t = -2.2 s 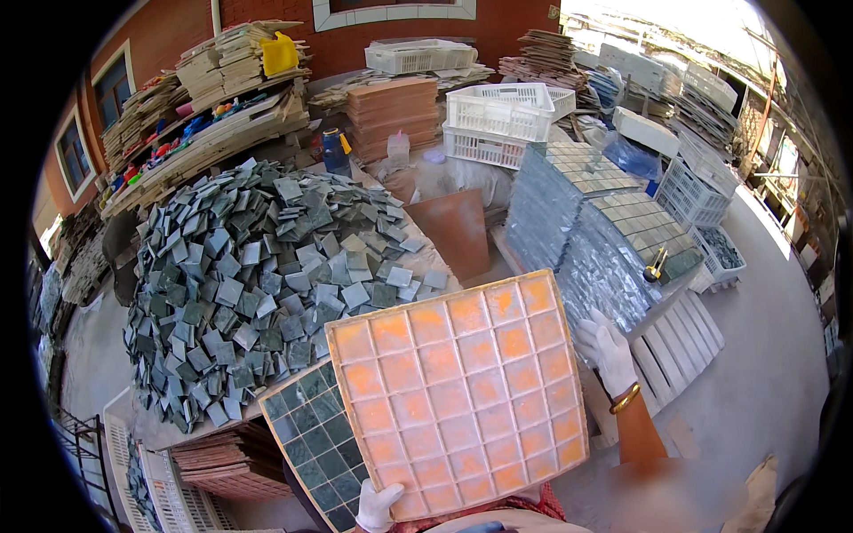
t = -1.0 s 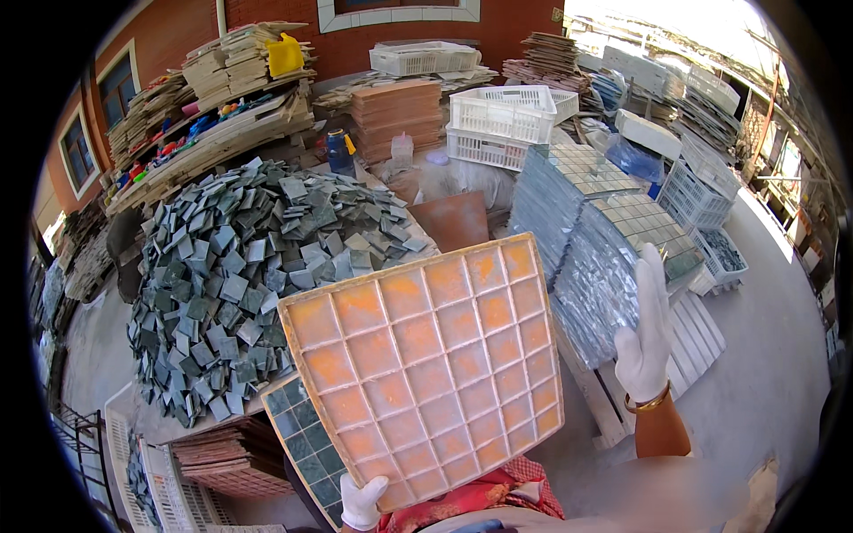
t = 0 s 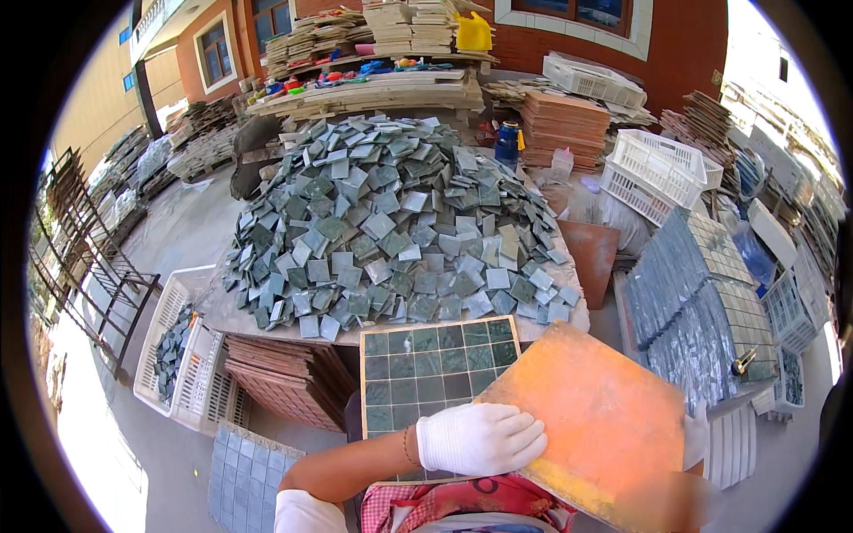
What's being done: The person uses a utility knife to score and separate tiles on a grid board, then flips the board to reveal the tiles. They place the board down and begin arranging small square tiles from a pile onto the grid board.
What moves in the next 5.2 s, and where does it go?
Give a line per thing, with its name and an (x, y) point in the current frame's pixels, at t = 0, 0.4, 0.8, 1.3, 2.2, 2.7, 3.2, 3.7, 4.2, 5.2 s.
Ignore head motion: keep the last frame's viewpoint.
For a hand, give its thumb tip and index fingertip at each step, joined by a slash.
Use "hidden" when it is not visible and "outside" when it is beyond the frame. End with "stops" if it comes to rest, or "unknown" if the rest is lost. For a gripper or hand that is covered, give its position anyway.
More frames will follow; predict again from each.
worn orange grid tray: (593, 424) (519, 348) (470, 411) (457, 409) (450, 400) (444, 402) (451, 358) hidden hidden hidden
yellow grid tray: (437, 386) (437, 386) (437, 386) (437, 386) hidden hidden hidden (453, 411) (451, 400) (446, 396)
left hand: (511, 448)/(536, 433) (448, 419)/(458, 400) (387, 480)/(395, 467) (382, 454)/(378, 461) (362, 414)/(358, 399) (370, 413)/(378, 405) (372, 382)/(369, 359) (382, 412)/(380, 390) (359, 392)/(364, 372) (314, 428)/(342, 398)
right hand: (703, 395)/(666, 388) (608, 419)/(608, 388) (578, 437)/(579, 411) (539, 403)/(545, 412) (524, 385)/(518, 380) (508, 386)/(501, 387) (538, 359)/(537, 344) (532, 400)/(526, 381) (538, 367)/(532, 349) (590, 396)/(558, 377)

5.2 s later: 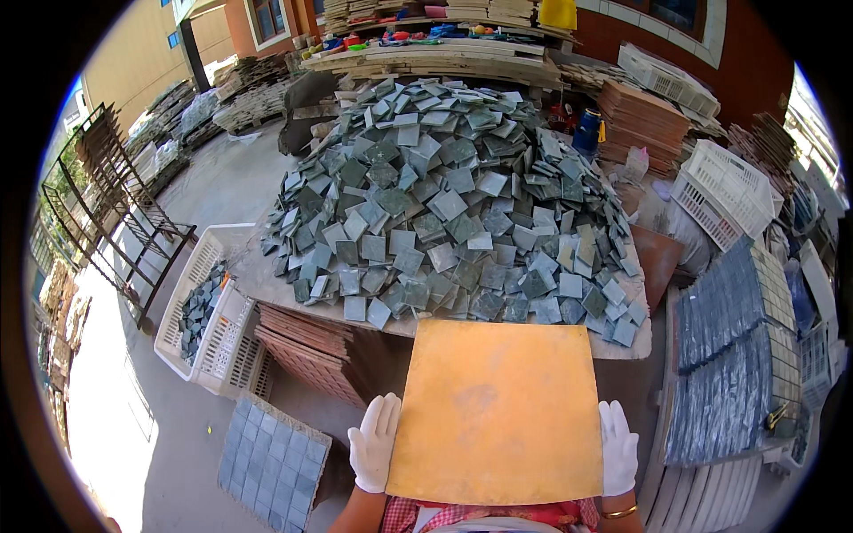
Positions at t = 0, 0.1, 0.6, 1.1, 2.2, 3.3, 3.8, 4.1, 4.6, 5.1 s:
yellow grid tray: (498, 413) (501, 412) (518, 259) (527, 207) (534, 223) stops
square green stone tile: hidden hidden (584, 307) (584, 307) (575, 371) (566, 380) (567, 383) (568, 380) (569, 370) (569, 370)
square green stone tile: hidden hidden (508, 213) (508, 213) (508, 213) (508, 229) (454, 385) (459, 399) hidden hidden
left hand: (347, 430)/(381, 397) (326, 421)/(366, 378) (428, 300)/(431, 292) (448, 237)/(450, 236) (501, 319)/(506, 290) (490, 245)/(493, 231) (444, 391)/(454, 380) (446, 419)/(450, 410) (480, 443)/(472, 401) (459, 417)/(436, 375)
right hand: (641, 433)/(611, 403) (685, 421)/(643, 373) (586, 307)/(588, 292) (596, 253)/(600, 250) (574, 375)/(574, 363) (558, 379)/(562, 374) (560, 378)/(563, 375) (561, 377)/(566, 372) (590, 402)/(602, 379) (501, 406)/(532, 361)

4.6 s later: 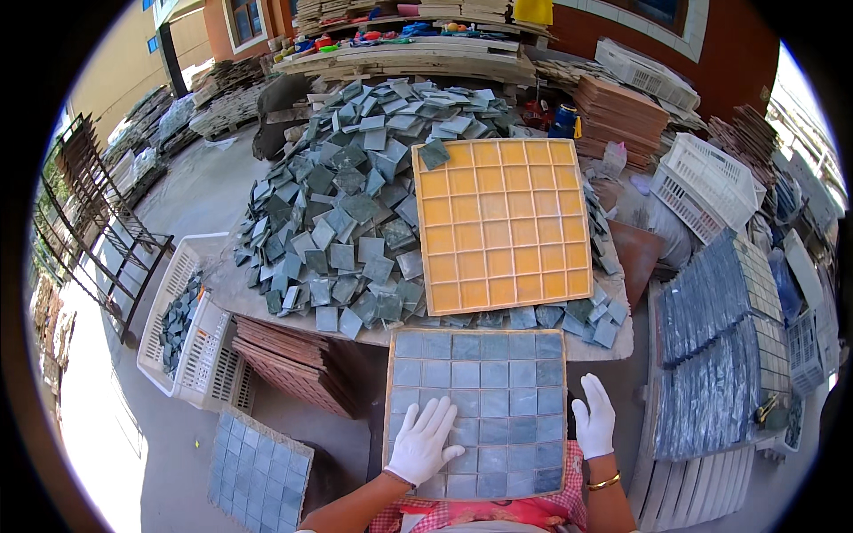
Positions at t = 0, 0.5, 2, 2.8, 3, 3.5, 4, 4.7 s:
left hand: (462, 448)/(452, 406) (440, 422)/(415, 381) (454, 365)/(442, 331) (460, 390)/(442, 352) (449, 442)/(431, 400) (449, 458)/(428, 417) (511, 466)/(507, 424) (427, 485)/(398, 444)
right hand: (574, 403)/(585, 379) (482, 410)/(512, 363) (506, 348)/(515, 317) (498, 480)/(506, 436) (508, 494)/(513, 454) (524, 473)/(543, 436) (532, 461)/(547, 430) (566, 451)/(582, 425)

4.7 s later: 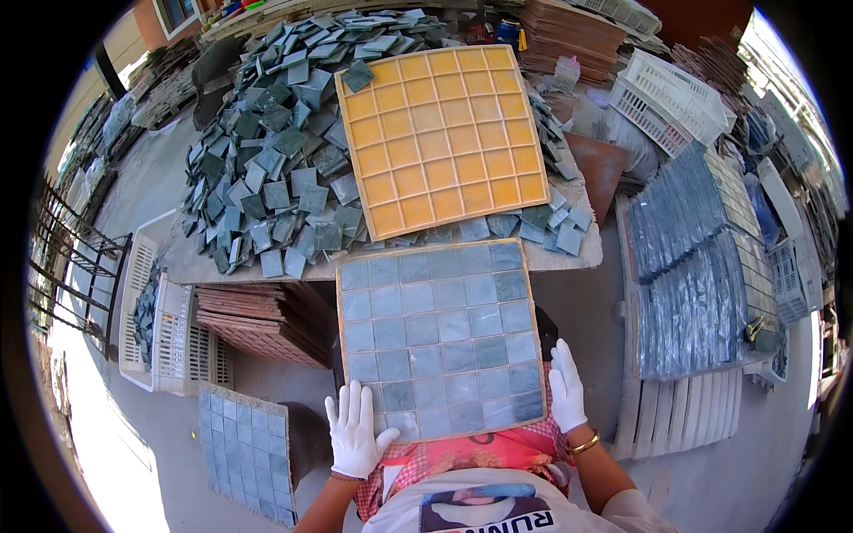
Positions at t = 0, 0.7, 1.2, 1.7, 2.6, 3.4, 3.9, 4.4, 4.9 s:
worn orange grid tray: (441, 342) (439, 339) (411, 372) (261, 453) (258, 447) (255, 446) (246, 442) (239, 457) (227, 453)
left hand: (400, 430)/(363, 390) (367, 387)/(353, 359) (367, 445)/(386, 427) (285, 519)/(279, 502) (269, 506)/(277, 500) (317, 499)/(280, 512) (301, 494)/(268, 505) (313, 425)/(279, 389) (307, 413)/(293, 398)
right hand: (543, 375)/(556, 344) (535, 369)/(535, 350) (541, 369)/(537, 339) (483, 340)/(481, 328) (478, 365)/(482, 348) (474, 372)/(477, 355) (479, 369)/(479, 353) (476, 378)/(477, 361) (477, 381)/(481, 363)

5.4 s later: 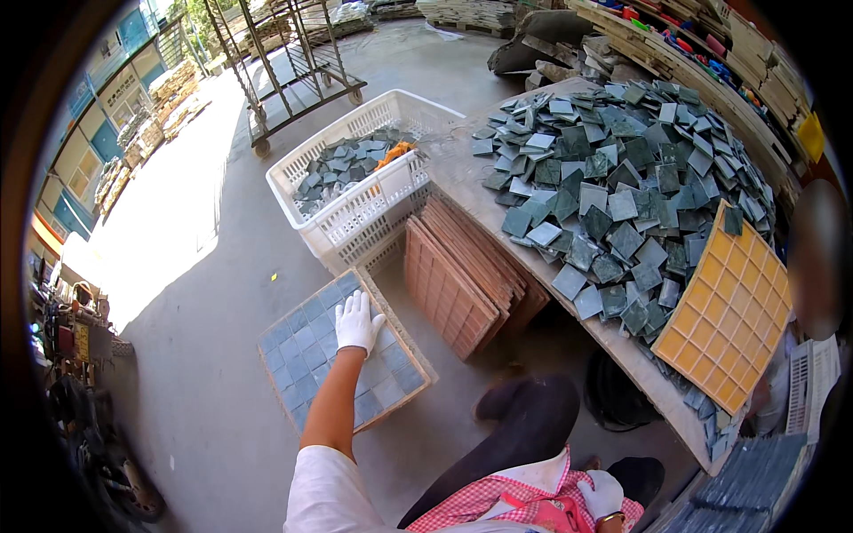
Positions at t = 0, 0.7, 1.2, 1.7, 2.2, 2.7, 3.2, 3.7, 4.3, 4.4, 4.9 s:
yellow grid tray: (725, 308) (725, 308) (715, 316) (705, 425) (601, 449) (609, 443) (614, 436) stops
dark green stone tile: (733, 221) (733, 221) (733, 221) (733, 221) (733, 221) (733, 221) (626, 361) (619, 356) stops
bunch of loose stone tiles: hidden hidden hidden hidden hidden hidden hidden (682, 306) (676, 280) (676, 285) (633, 305)
left hand: (382, 319)/(363, 297) (369, 306)/(349, 282) (460, 380)/(454, 351) (619, 407)/(630, 414) (543, 441)/(548, 430) (554, 411)/(533, 403) (616, 380)/(631, 367) (627, 272)/(636, 230) (671, 268)/(674, 238) (674, 275)/(680, 246) (579, 265)/(554, 227)
right hand: (578, 485)/(588, 478) (656, 438)/(660, 420) (718, 378)/(708, 371) (658, 494)/(663, 481) outside (605, 530)/outside (646, 501)/(647, 505) (711, 342)/(734, 325) (691, 290)/(711, 279) (688, 299)/(708, 289) (692, 299)/(712, 280)

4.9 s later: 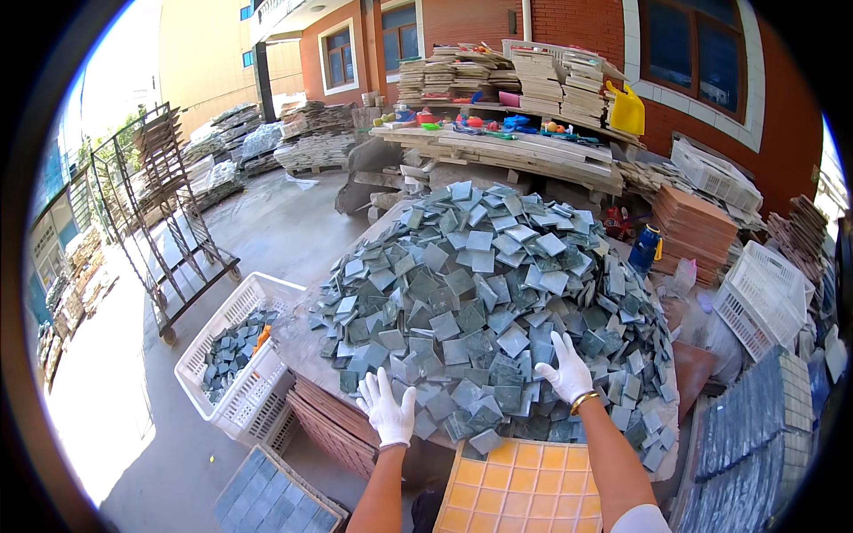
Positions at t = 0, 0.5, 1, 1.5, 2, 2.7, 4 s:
bunch of loose stone tiles: (482, 397) (508, 407) (521, 463) (530, 492) (529, 504) (529, 504) (514, 515)
left hand: (414, 390)/(381, 369) (483, 407)/(472, 390) (517, 452)/(505, 422) outside/(542, 521) (409, 506)/(409, 506) (429, 488)/(423, 483) outside/(483, 517)
right hand: (536, 366)/(558, 333) (529, 385)/(541, 358) (525, 436)/(528, 421) (554, 530)/(560, 508) (502, 455)/(508, 417) (515, 467)/(532, 432) (551, 514)/(552, 493)

